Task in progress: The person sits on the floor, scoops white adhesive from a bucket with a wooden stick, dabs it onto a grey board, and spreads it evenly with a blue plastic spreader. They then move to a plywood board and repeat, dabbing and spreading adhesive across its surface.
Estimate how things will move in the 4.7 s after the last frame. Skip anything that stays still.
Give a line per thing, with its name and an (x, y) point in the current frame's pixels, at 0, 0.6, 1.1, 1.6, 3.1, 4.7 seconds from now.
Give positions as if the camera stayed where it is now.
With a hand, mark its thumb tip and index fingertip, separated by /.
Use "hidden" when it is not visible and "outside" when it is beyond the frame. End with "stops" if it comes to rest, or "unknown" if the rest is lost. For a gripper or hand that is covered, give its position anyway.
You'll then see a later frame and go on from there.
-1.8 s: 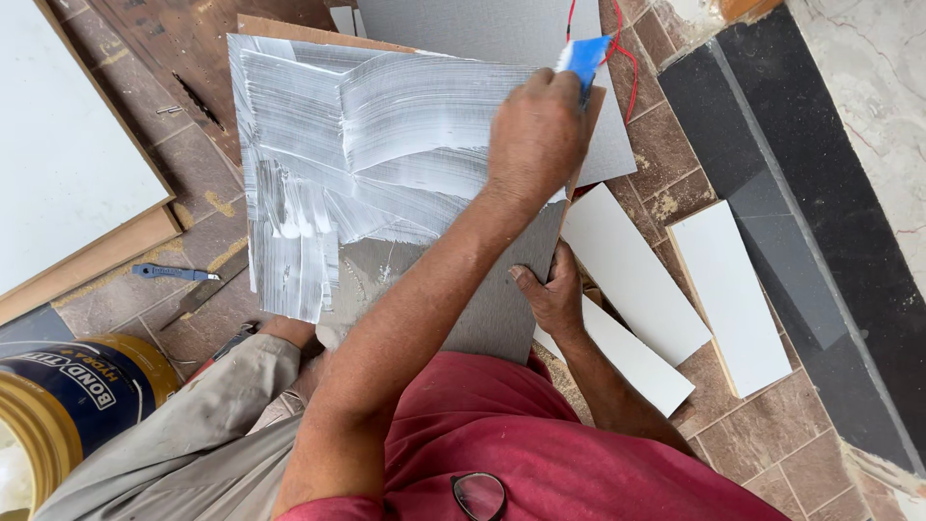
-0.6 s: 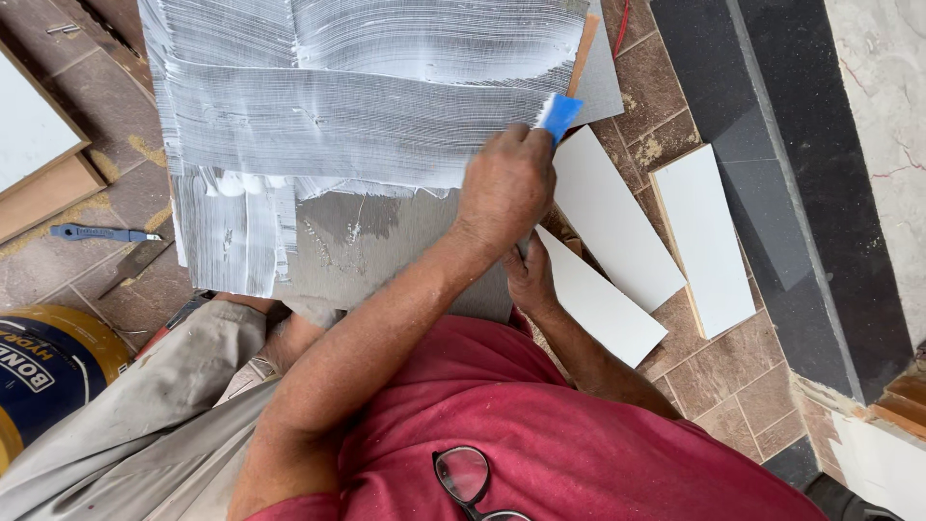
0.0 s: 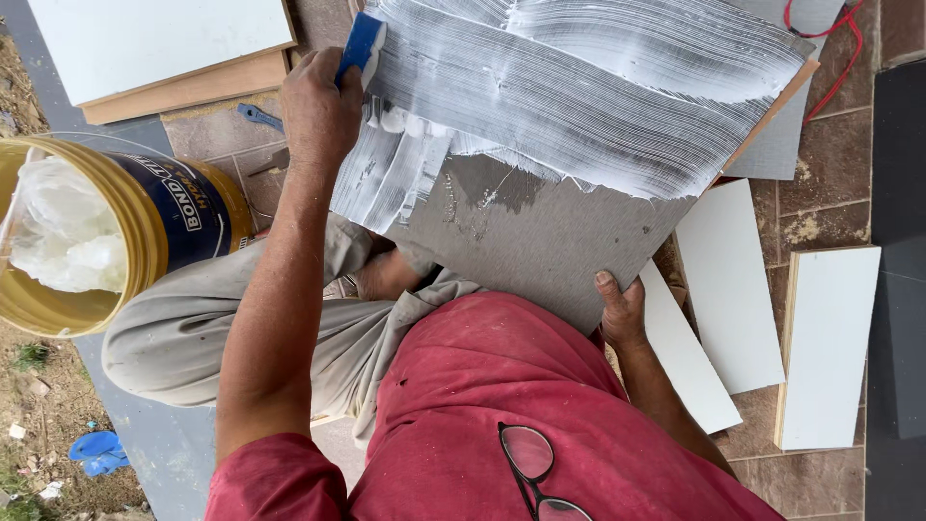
grey laminate sheet: (557, 130) (531, 139) (552, 134) (569, 103) (598, 92) (584, 88)
blue plastic spreader: (362, 48) (692, 224) (382, 101) (431, 36) hidden (369, 73)
left hand: (348, 66)/(345, 64) (660, 254)/(658, 244) (389, 106)/(381, 120) (421, 58)/(415, 60) unknown
right hand: (603, 275)/(602, 259) (600, 298)/(599, 268) (604, 267)/(598, 260) (609, 233)/(603, 249) (619, 233)/(612, 207) (619, 228)/(611, 201)

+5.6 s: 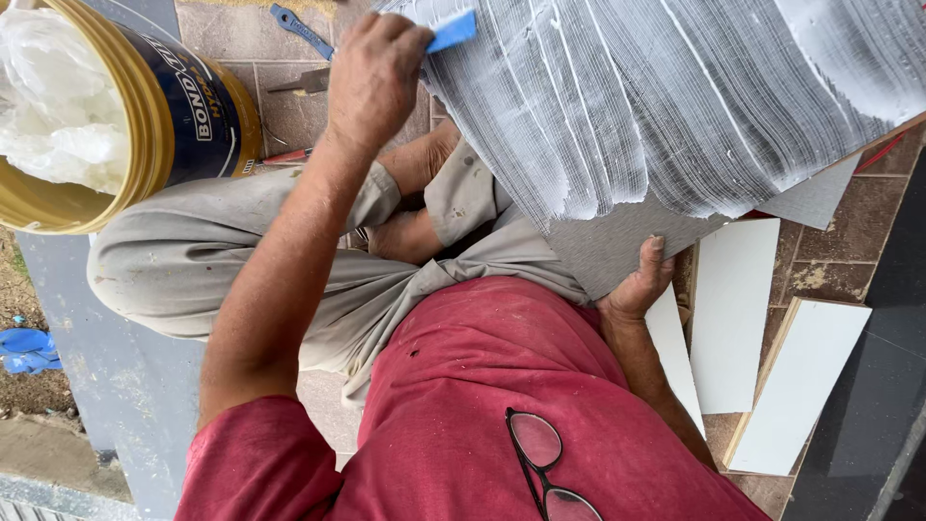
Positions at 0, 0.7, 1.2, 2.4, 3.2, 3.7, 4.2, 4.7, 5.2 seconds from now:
grey laminate sheet: (666, 87) (659, 69) (654, 66) (637, 60) (651, 61) (668, 57) (685, 89) (676, 62) (656, 70)
blue plastic spreader: (451, 32) outside outside outside (733, 145) (775, 132) (825, 117) (886, 98) outside
left hand: (418, 46)/(424, 32) outside (363, 9)/(353, 6) outside (712, 144)/(714, 129) outside outside (831, 121)/(842, 104) (896, 236)/(913, 213)
right hand: (657, 245)/(652, 212) (653, 238)/(645, 227) (629, 247)/(654, 212) (610, 243)/(624, 215) (601, 248)/(617, 222) (616, 249)/(651, 214) (590, 270)/(597, 244) (603, 266)/(625, 232) (620, 258)/(645, 230)

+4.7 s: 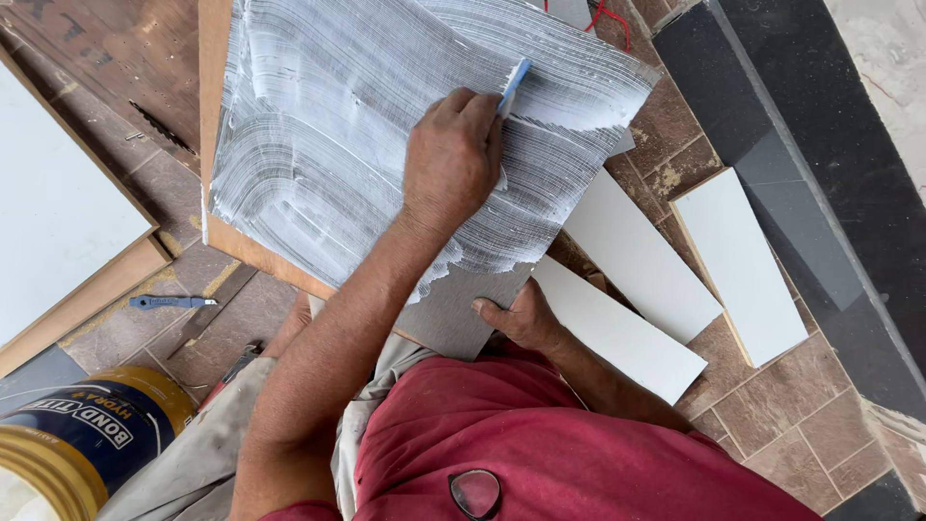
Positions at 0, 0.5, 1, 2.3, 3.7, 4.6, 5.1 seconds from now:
grey laminate sheet: (405, 137) (400, 149) (436, 157) (463, 182) (408, 189) (413, 206) (416, 211)
blue plastic spreader: (514, 87) (609, 150) (407, 195) (494, 376) (507, 255) (532, 321) (493, 288)
left hand: (498, 123)/(494, 108) (575, 182)/(573, 159) (392, 212)/(388, 202) (470, 392)/(469, 383) (480, 269)/(478, 259) (510, 334)/(498, 327) (461, 295)/(470, 285)
right hand: (481, 304)/(480, 265) (490, 288)/(498, 249) (517, 243)/(498, 237) (514, 258)/(490, 249) (551, 239)/(522, 239) (544, 247)/(527, 257) (546, 239)/(535, 250)

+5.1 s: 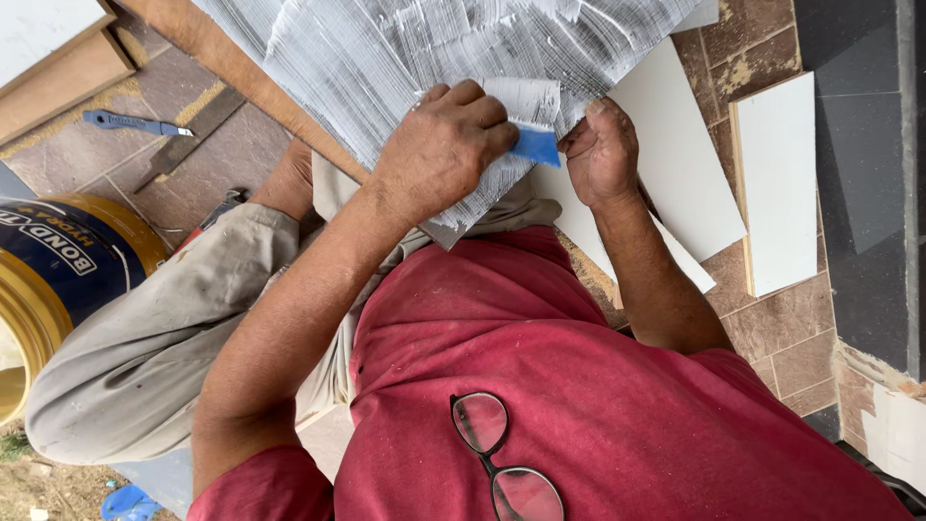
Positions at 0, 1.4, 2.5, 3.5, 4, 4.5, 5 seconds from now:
grey laminate sheet: (449, 43) (460, 75) outside (810, 112) (729, 174) (607, 246) (607, 246)
blue plastic spreader: (534, 145) (389, 205) (227, 98) (222, 56) (262, 52) (274, 9) outside
light brown plywood board: (253, 80) (253, 80) (253, 80) (253, 80) (253, 80) (229, 17) (188, 10)
left hand: (495, 148)/(506, 138) (325, 229)/(347, 196) (217, 121)/(211, 105) (204, 64)/(207, 36) (219, 58)/(231, 46) (198, 39)/(224, 29) (353, 10)/outside
right hand: (597, 106)/(579, 119) (611, 82)/(588, 87) (604, 83)/(585, 82) (913, 218)/(903, 223) (856, 226)/(849, 224) outside (529, 78)/(498, 30)

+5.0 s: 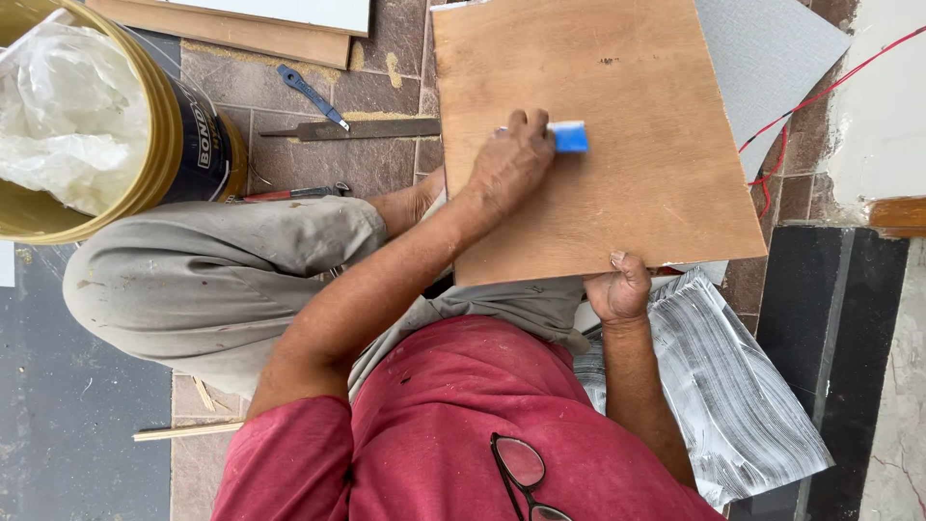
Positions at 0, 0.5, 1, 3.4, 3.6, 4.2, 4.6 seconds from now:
blue plastic spreader: (564, 137) (622, 242) (536, 241) (202, 193) stops
light brown plywood board: (593, 130) (582, 148) (581, 145) (536, 135) (543, 139) (417, 86) (265, 28)
wooden glue stick: (32, 32) (32, 32) (32, 32) (22, 119) outside outside outside
left hand: (537, 151)/(536, 140) (579, 260)/(600, 219) (531, 249)/(531, 222) outside outside outside outside
right hand: (620, 255)/(610, 216) (597, 294)/(599, 245) (591, 283)/(578, 247) (638, 282)/(629, 254) (637, 292)/(629, 256) (624, 257)/(611, 209) (482, 133)/(458, 94)

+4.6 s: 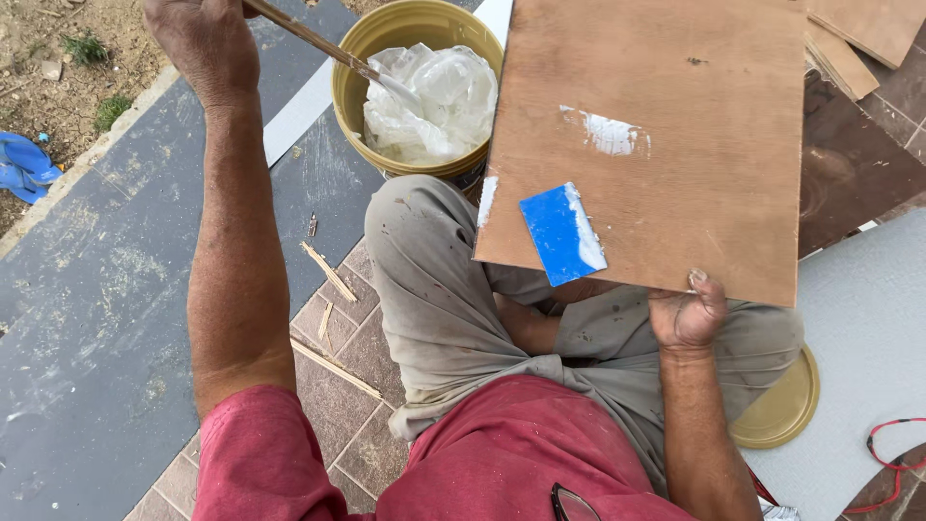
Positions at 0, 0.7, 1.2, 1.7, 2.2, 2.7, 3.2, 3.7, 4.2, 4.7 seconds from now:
light brown plywood board: (647, 137) (579, 118) (595, 120) stops
wooden glue stick: (340, 55) (397, 85) (425, 147) (457, 129) (439, 63) (438, 57) (423, 88) (270, 54) (373, 113) (347, 131)
left hand: outside (301, 43)/(306, 46) (321, 147)/(350, 156) (370, 160)/(385, 140) (364, 130)/(370, 90) (371, 119)/(369, 94) (340, 136)/(343, 121) (138, 59)/(128, 45) (347, 104)/(338, 94) (308, 142)/(307, 143)
right hand: (699, 277)/(692, 239) (639, 240)/(623, 219) (657, 233)/(639, 212) (654, 221)/(636, 205) (651, 220)/(638, 197) (651, 224)/(636, 199) (652, 223)/(638, 199) (653, 221)/(639, 200) (654, 221)/(639, 198) (654, 221)/(637, 205)

